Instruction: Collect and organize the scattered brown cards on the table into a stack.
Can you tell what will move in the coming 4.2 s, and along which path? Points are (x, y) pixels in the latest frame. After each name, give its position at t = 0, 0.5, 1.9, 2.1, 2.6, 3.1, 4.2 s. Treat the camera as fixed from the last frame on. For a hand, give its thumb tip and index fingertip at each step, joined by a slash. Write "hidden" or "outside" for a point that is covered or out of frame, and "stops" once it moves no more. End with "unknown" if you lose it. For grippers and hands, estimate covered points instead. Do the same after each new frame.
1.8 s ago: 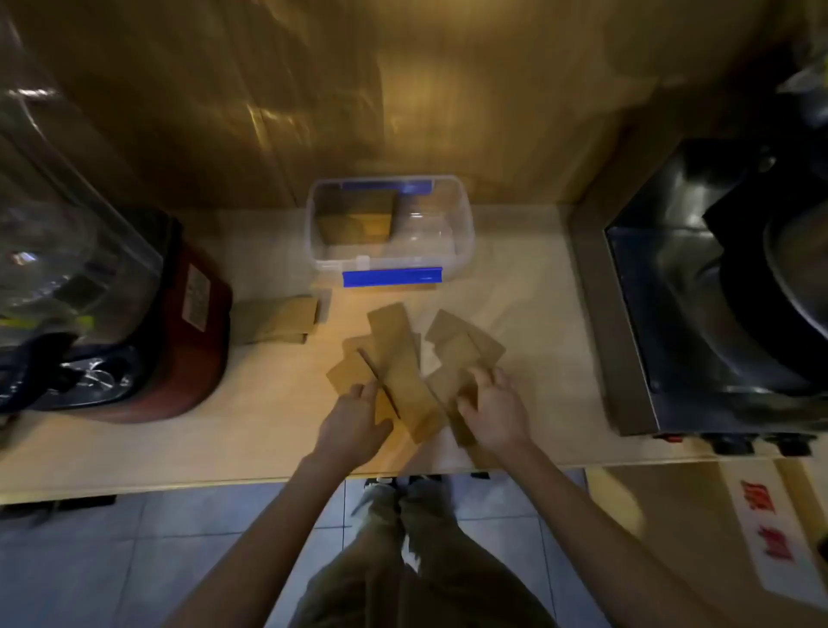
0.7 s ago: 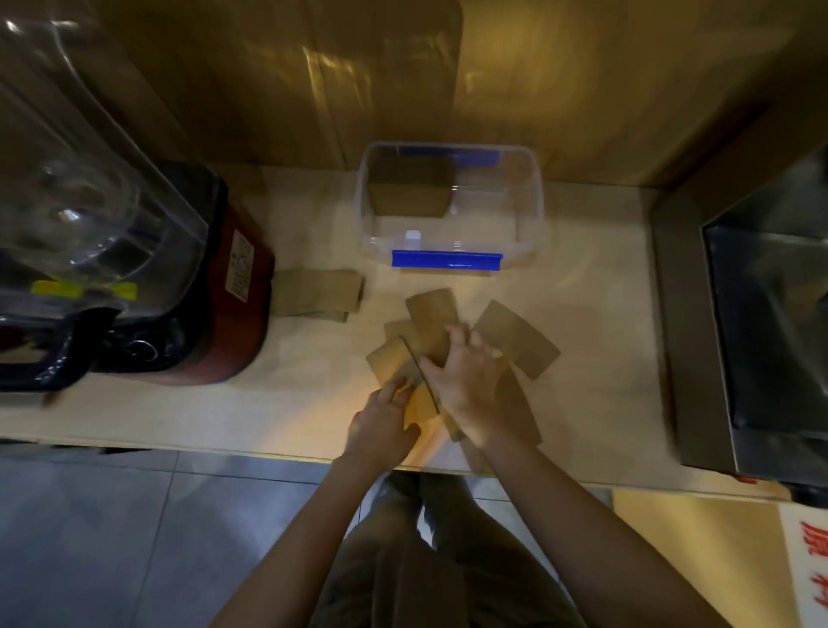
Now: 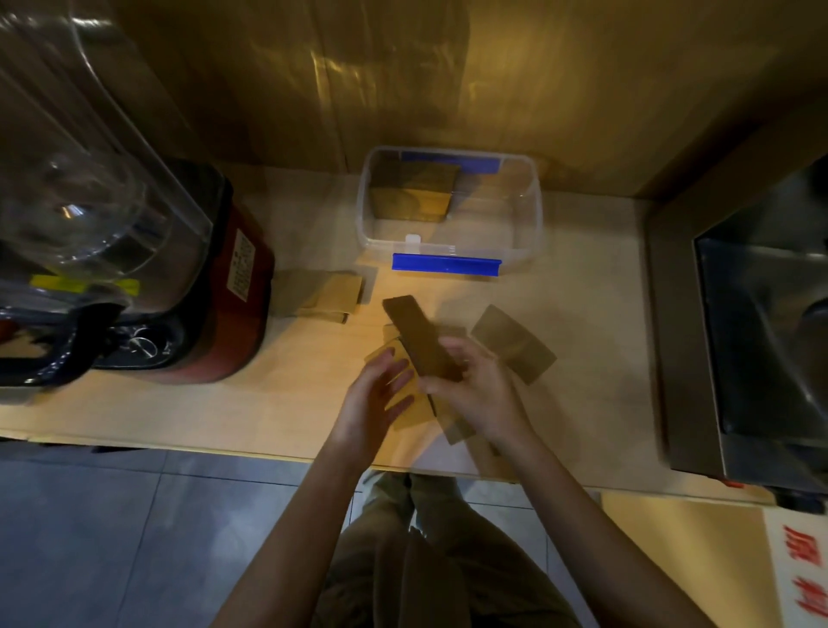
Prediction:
brown card stack: (424, 356) (352, 417) (382, 430) (395, 425) (429, 399) (446, 420) (386, 404)
brown card: hidden (441, 381) (440, 383) (443, 368) (449, 419) hidden hidden
brown card: (508, 405) (508, 405) (508, 405) (508, 405) (508, 405) (501, 393) (417, 337)
brown card: (437, 339) (437, 339) (437, 339) (437, 339) (437, 339) (437, 339) (412, 337)
left hand: (400, 360)/(407, 350) (362, 381)/(372, 379) (383, 391)/(405, 390) (375, 376)/(414, 384) (436, 376)/(454, 375) (461, 391)/(478, 402) (393, 371)/(406, 374)
right hand: (418, 380)/(428, 341) (394, 419)/(392, 405) (437, 421)/(459, 389) (433, 411)/(455, 373) (429, 443)/(435, 404) (495, 420)/(509, 399) (422, 364)/(432, 335)

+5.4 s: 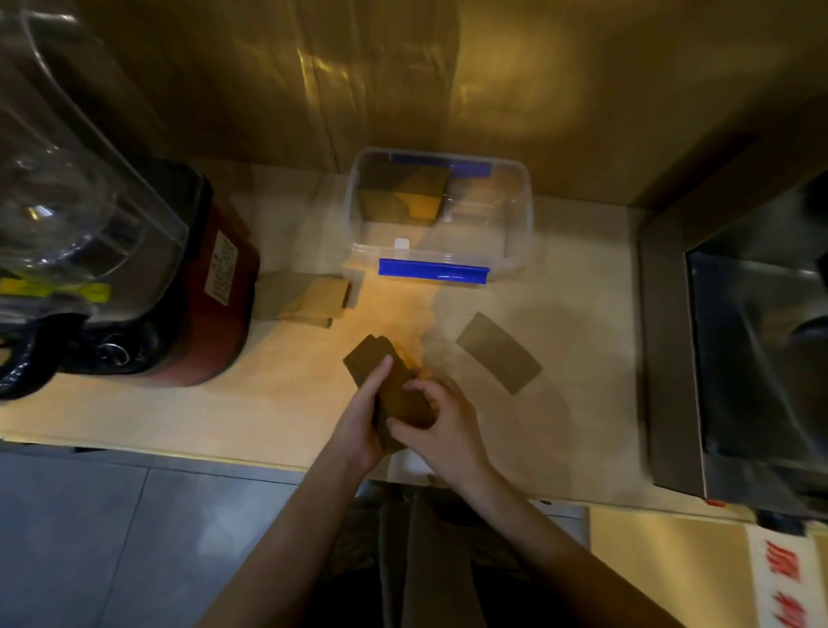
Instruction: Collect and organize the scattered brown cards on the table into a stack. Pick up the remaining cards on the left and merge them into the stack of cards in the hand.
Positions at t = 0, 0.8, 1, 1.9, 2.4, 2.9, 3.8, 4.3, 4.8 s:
brown card stack: (388, 388) (407, 402) (413, 397) (421, 386) (441, 387) (441, 383) (336, 321) (298, 292) (298, 295)
brown card: (498, 352) (491, 354) (472, 338) hidden hidden hidden hidden hidden hidden
left hand: (396, 360)/(421, 366) (424, 375)/(439, 385) (422, 367)/(446, 381) (430, 388)/(430, 367) (408, 403)/(408, 365) (411, 389)/(397, 355) (294, 332)/(292, 324) (281, 311)/(260, 308) (280, 314)/(251, 305)
right hand: (386, 419)/(401, 382) (501, 381)/(511, 350) (472, 366)/(478, 349) (447, 425)/(440, 400) (468, 405)/(478, 369) (475, 396)/(490, 364) (371, 320)/(372, 318) (330, 282)/(328, 292) (325, 281)/(323, 275)

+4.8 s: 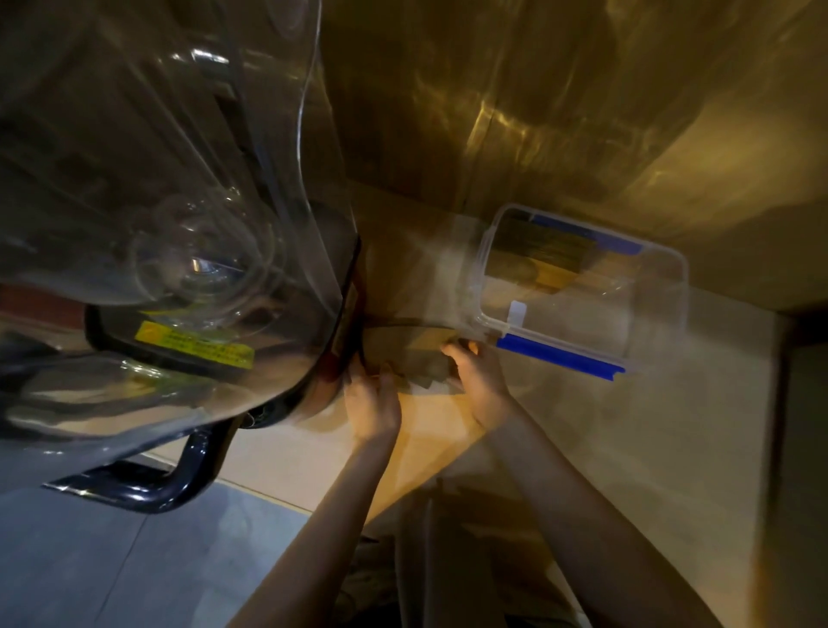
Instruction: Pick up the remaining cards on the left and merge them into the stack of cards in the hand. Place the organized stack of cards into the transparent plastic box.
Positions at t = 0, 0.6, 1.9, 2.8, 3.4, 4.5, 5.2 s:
brown card stack: (409, 352) (412, 362) (542, 470) (541, 478) (546, 470) (540, 285) (537, 282)
left hand: (385, 369)/(353, 348) (378, 373)/(357, 352) (522, 491)/(513, 435) (507, 499)/(503, 445) (505, 481)/(506, 438) (509, 287)/(511, 242) (499, 293)/(497, 230)
right hand: (441, 344)/(443, 340) (420, 369)/(426, 362) (552, 496)/(582, 455) (572, 506)/(583, 464) (572, 503)/(575, 462) (554, 308)/(566, 282) (575, 286)/(571, 271)

